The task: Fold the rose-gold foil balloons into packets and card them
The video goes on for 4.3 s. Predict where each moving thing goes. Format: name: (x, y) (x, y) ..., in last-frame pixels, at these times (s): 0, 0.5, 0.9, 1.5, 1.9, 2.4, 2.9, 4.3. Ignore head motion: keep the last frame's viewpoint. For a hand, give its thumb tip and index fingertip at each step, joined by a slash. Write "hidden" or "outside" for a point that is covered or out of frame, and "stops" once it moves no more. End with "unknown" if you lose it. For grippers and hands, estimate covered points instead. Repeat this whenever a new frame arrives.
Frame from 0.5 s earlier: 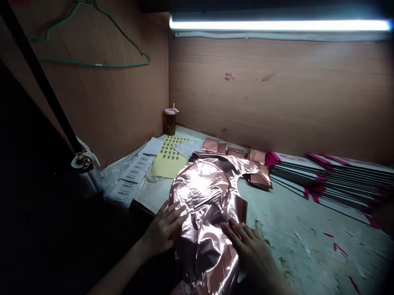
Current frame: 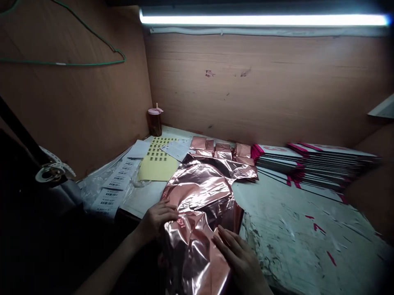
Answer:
rose-gold foil balloon: (200, 221) (195, 201) (195, 207) (201, 223) (198, 203) (201, 204) (202, 216) (214, 218)
left hand: (174, 222)/(180, 220) (170, 208)/(167, 196) (160, 230)/(160, 213) (162, 221)/(165, 223) (166, 206)/(164, 208) (211, 250)/(213, 220) (165, 241)/(178, 231) (206, 232)/(207, 213)
right hand: (228, 253)/(214, 238) (224, 209)/(223, 218) (232, 247)/(222, 237) (237, 226)/(231, 230) (232, 211)/(233, 221) (230, 225)/(230, 219) (245, 262)/(233, 254) (246, 225)/(251, 212)

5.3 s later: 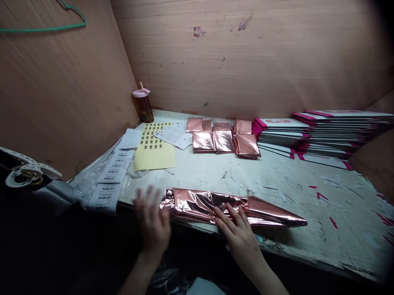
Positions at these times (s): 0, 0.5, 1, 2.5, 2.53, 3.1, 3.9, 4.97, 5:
rose-gold foil balloon: (215, 207) (226, 210) (220, 208) (203, 216) (200, 219) (202, 225) (199, 193) (201, 218) (201, 217)
left hand: (169, 205)/(169, 189) (217, 210)/(217, 192) (219, 210)/(218, 192) (188, 209)/(198, 208) (187, 209)/(196, 207) (190, 221)/(200, 215) (191, 208)/(183, 190) (191, 221)/(197, 209) (191, 219)/(196, 209)
right hand: (232, 231)/(213, 218) (289, 203)/(293, 209) (259, 205)/(256, 196) (224, 220)/(217, 214) (225, 223)/(214, 215) (216, 245)/(203, 233) (210, 205)/(211, 208) (217, 227)/(205, 215) (216, 223)/(206, 214)

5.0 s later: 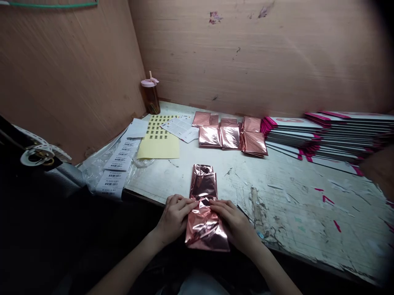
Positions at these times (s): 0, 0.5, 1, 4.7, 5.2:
rose-gold foil balloon: (205, 209) (202, 181) (204, 181) (216, 250) (227, 252)
white printed card sleeve: (180, 129) (180, 129) (180, 129) hidden (184, 209)
left hand: (194, 210)/(200, 201) (192, 187)/(191, 185) (193, 190)/(204, 173) unknown
right hand: (219, 216)/(209, 206) (214, 184)/(213, 180) (197, 188)/(199, 171) (234, 238)/(223, 231) unknown

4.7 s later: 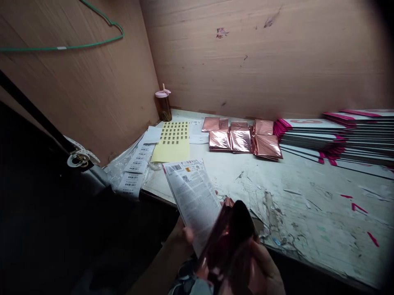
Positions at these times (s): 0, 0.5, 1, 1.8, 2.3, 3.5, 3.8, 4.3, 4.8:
rose-gold foil balloon: (228, 250) (239, 251) (254, 252) (221, 273) (231, 260) hidden hidden hidden hidden
white printed card sleeve: hidden (196, 207) (197, 207) (208, 206) (218, 220) (215, 204) (215, 204) (216, 201) (212, 189)

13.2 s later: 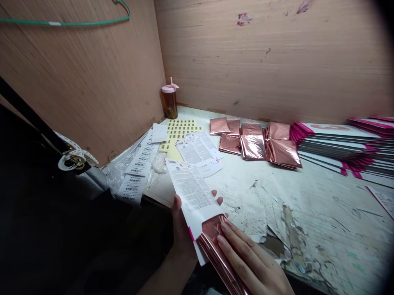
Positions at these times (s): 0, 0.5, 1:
folded rose-gold foil balloon: (223, 254) (233, 255) (225, 250)
white printed card sleeve: (194, 203) (211, 209) (222, 224)
left hand: (176, 196)/(215, 193) (192, 202)/(229, 201) (202, 206)/(233, 206)
right hand: (231, 272)/(217, 238) (242, 257)/(229, 239) (237, 246)/(222, 237)

